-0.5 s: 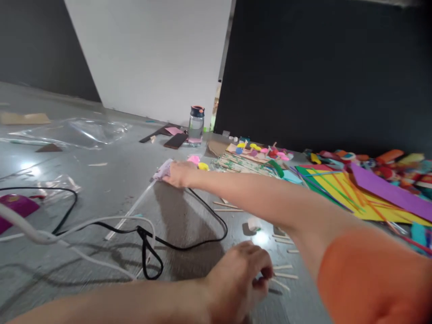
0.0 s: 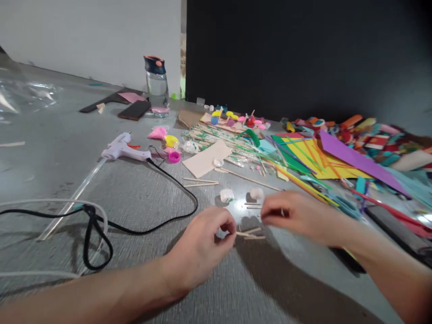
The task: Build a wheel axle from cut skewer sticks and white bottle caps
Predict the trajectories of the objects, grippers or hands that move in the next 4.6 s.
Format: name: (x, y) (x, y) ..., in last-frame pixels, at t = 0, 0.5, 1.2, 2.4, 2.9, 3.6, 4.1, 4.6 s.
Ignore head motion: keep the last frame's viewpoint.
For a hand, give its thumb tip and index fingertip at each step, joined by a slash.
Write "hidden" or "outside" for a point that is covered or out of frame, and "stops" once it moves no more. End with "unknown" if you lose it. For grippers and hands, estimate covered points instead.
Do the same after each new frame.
short cut skewer stick: (245, 235) (247, 240) (250, 236) (251, 232) (252, 234) (254, 237) (253, 237) (245, 239)
short cut skewer stick: (255, 238) (257, 228) (251, 237) (253, 232) (253, 233) (254, 236) (254, 236) (246, 238)
left hand: (230, 233)/(232, 239) (232, 237)/(235, 241) (236, 237)/(242, 228) (237, 231)/(243, 229) (237, 236)/(245, 233) (241, 237)/(245, 238) (239, 236)/(241, 239) (236, 234)/(235, 240)
right hand: (258, 215)/(261, 220) (265, 229)/(266, 234) (265, 239)/(264, 241) (266, 237)/(262, 233) (269, 235)/(264, 235) (269, 234)/(266, 239) (269, 236)/(268, 241) (260, 240)/(256, 243)

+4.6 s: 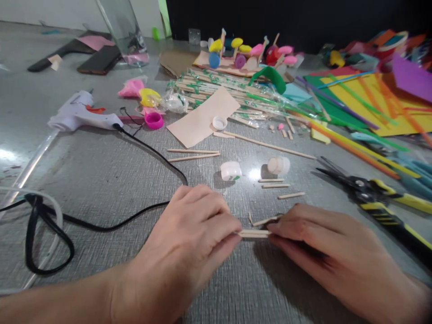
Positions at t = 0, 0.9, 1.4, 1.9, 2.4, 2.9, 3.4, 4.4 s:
short cut skewer stick: (254, 236) (252, 237) (252, 236) (252, 233) (252, 230) (246, 234) (247, 213) (246, 200)
short cut skewer stick: (255, 231) (252, 233) (251, 231) (251, 228) (251, 226) (246, 229) (247, 210) (245, 197)
short cut skewer stick: (266, 221) (266, 221) (267, 220) (262, 217) (273, 220) (251, 242) (250, 219) (252, 206)
left hand: (239, 229)/(239, 238) (239, 229)/(235, 243) (234, 230)/(237, 231) (234, 230)/(233, 240) (232, 225)/(235, 232) (225, 233)/(228, 235) (235, 212)/(235, 216) (226, 201)/(226, 198)
right hand: (278, 236)/(271, 240) (279, 239)/(270, 241) (293, 218)/(283, 217) (281, 221)/(277, 222) (294, 226)/(289, 227) (275, 243)/(270, 249) (272, 224)/(268, 227) (278, 208)/(278, 211)

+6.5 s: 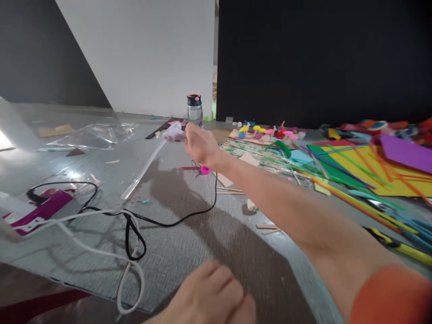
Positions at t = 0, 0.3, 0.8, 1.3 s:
white hot glue gun: (174, 132) (231, 126) (349, 177) (358, 215)
right hand: (182, 140)/(184, 135) (238, 133)/(238, 121) (349, 194)/(336, 196) (362, 227)/(329, 223)

